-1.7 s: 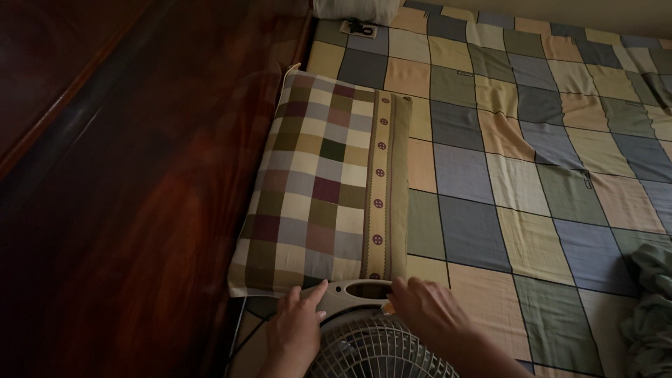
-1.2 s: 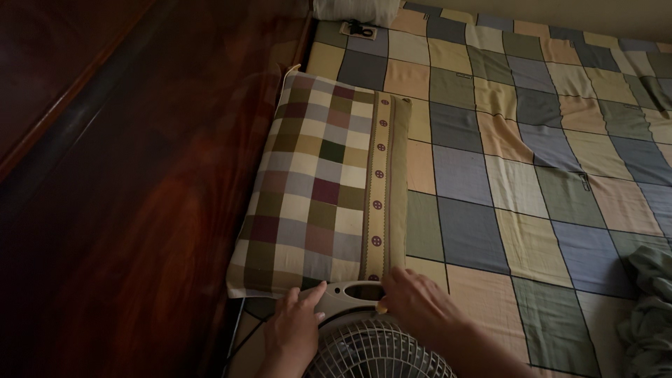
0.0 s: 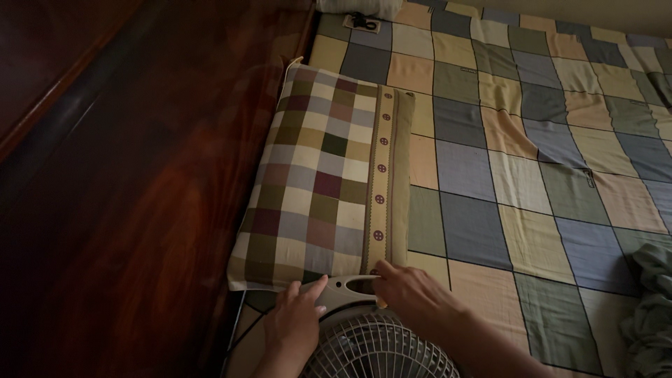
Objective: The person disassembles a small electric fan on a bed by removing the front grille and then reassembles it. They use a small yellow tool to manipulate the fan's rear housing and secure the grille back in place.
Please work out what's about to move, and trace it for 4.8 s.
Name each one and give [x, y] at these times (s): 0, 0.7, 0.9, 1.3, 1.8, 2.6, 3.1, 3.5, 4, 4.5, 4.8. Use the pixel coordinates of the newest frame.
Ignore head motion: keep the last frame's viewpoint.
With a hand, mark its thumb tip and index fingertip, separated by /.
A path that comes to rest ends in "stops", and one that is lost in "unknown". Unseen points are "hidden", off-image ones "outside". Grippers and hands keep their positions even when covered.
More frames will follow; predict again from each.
right hand: [384, 294]/[387, 293] [394, 309]/[403, 304] [391, 308]/[404, 302] [393, 300]/[399, 299] [392, 292]/[391, 290] [382, 302]/[380, 302] [391, 302]/[398, 299] [395, 304]/[405, 301] [392, 295]/[389, 291] [385, 293]/[383, 296] [394, 300]/[387, 287]

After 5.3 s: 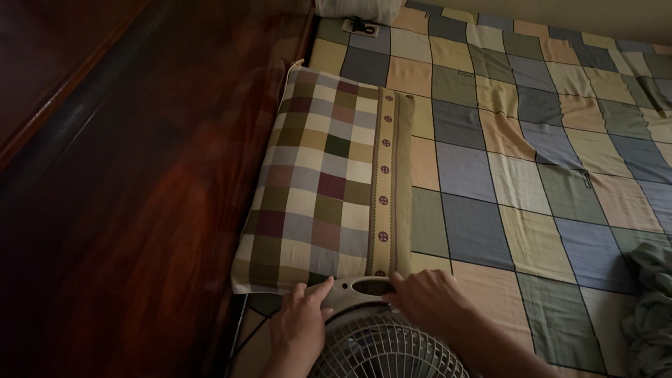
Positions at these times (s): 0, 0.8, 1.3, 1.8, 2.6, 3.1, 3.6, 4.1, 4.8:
right hand: [384, 299]/[399, 293] [406, 301]/[410, 300] [402, 289]/[398, 287] [403, 305]/[415, 303] [398, 291]/[406, 288] [401, 299]/[404, 298] [383, 309]/[386, 303] [397, 295]/[407, 294] [401, 295]/[396, 298]

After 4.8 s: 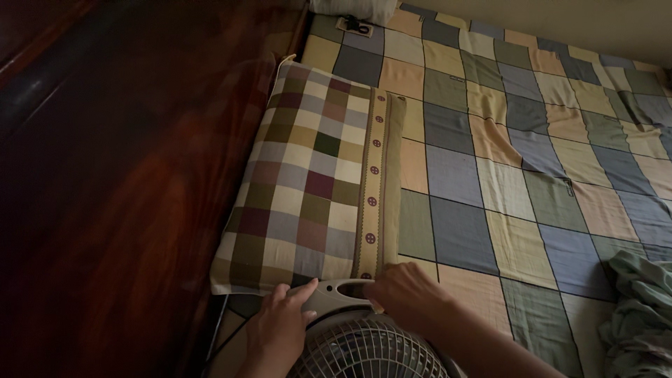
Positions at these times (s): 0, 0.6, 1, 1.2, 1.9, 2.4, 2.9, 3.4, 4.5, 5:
right hand: [384, 297]/[379, 300] [380, 302]/[386, 297] [391, 306]/[394, 308] [391, 306]/[411, 317] [388, 296]/[391, 294] [394, 301]/[375, 283] [391, 299]/[398, 302] [385, 302]/[389, 296] [374, 305]/[392, 301] [382, 296]/[385, 290]

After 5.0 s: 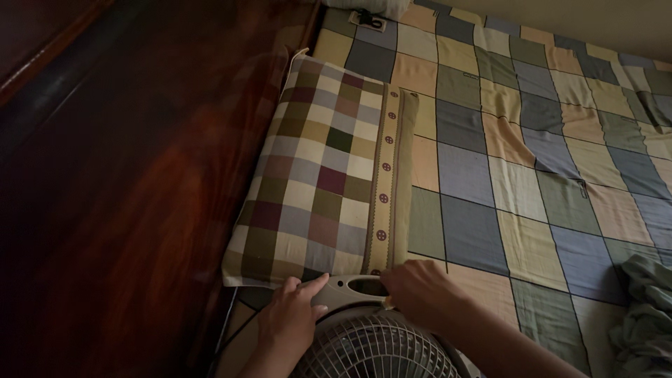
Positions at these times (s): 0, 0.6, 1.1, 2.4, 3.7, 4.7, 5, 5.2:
yellow-handled screwdriver: [388, 303] [384, 305] [382, 307] [383, 303] [420, 294] [384, 290] stops
right hand: [393, 296]/[396, 290] [387, 295]/[379, 295] [379, 298]/[379, 293] [387, 302]/[386, 296] [428, 307]/[421, 294] [370, 309]/[397, 301] [384, 301]/[396, 298] [390, 298]/[398, 299]

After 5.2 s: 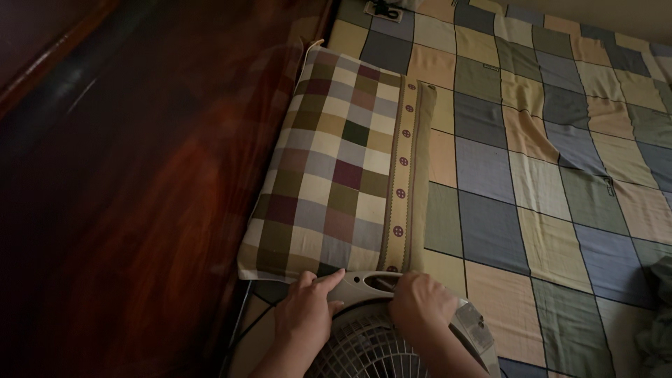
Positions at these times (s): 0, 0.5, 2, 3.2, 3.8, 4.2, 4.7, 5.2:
yellow-handled screwdriver: [397, 290] [401, 287] [402, 287] [421, 278] [424, 298] [416, 301] stops
right hand: [406, 298]/[415, 299] [397, 303]/[415, 304] [390, 303]/[414, 302] [424, 290]/[412, 270] [425, 292]/[427, 295] [428, 295]/[423, 296] [425, 295]/[420, 295] [415, 301]/[419, 299]

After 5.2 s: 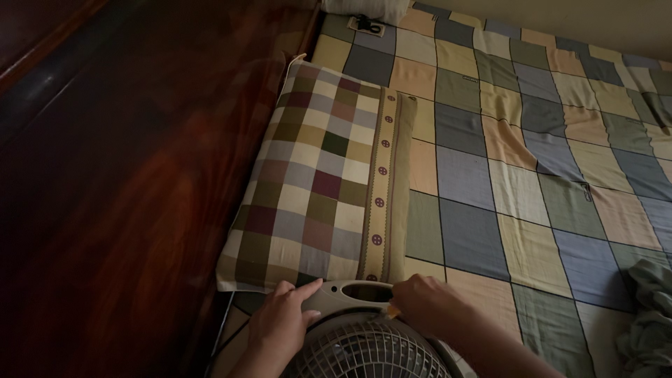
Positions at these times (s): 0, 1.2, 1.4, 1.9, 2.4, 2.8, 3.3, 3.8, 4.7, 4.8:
yellow-handled screwdriver: [393, 310] [392, 308] [393, 307] [395, 305] [383, 309] [381, 308] [387, 307] [381, 303] [417, 331] [417, 331]
left hand: [316, 316]/[320, 283] [317, 316]/[320, 283] [316, 314]/[320, 281] [316, 314]/[319, 281] [316, 315]/[317, 283] [323, 312]/[329, 277] [382, 314]/[388, 299] [388, 309]/[381, 305] [369, 272]/[364, 274] [367, 272]/[364, 275]
right hand: [396, 307]/[401, 305] [395, 301]/[397, 299] [399, 301]/[397, 298] [397, 300]/[399, 299] [387, 306]/[395, 305] [384, 307]/[384, 296] [389, 301]/[379, 283] [366, 310]/[371, 289] [437, 314]/[438, 308] [427, 331]/[425, 322]

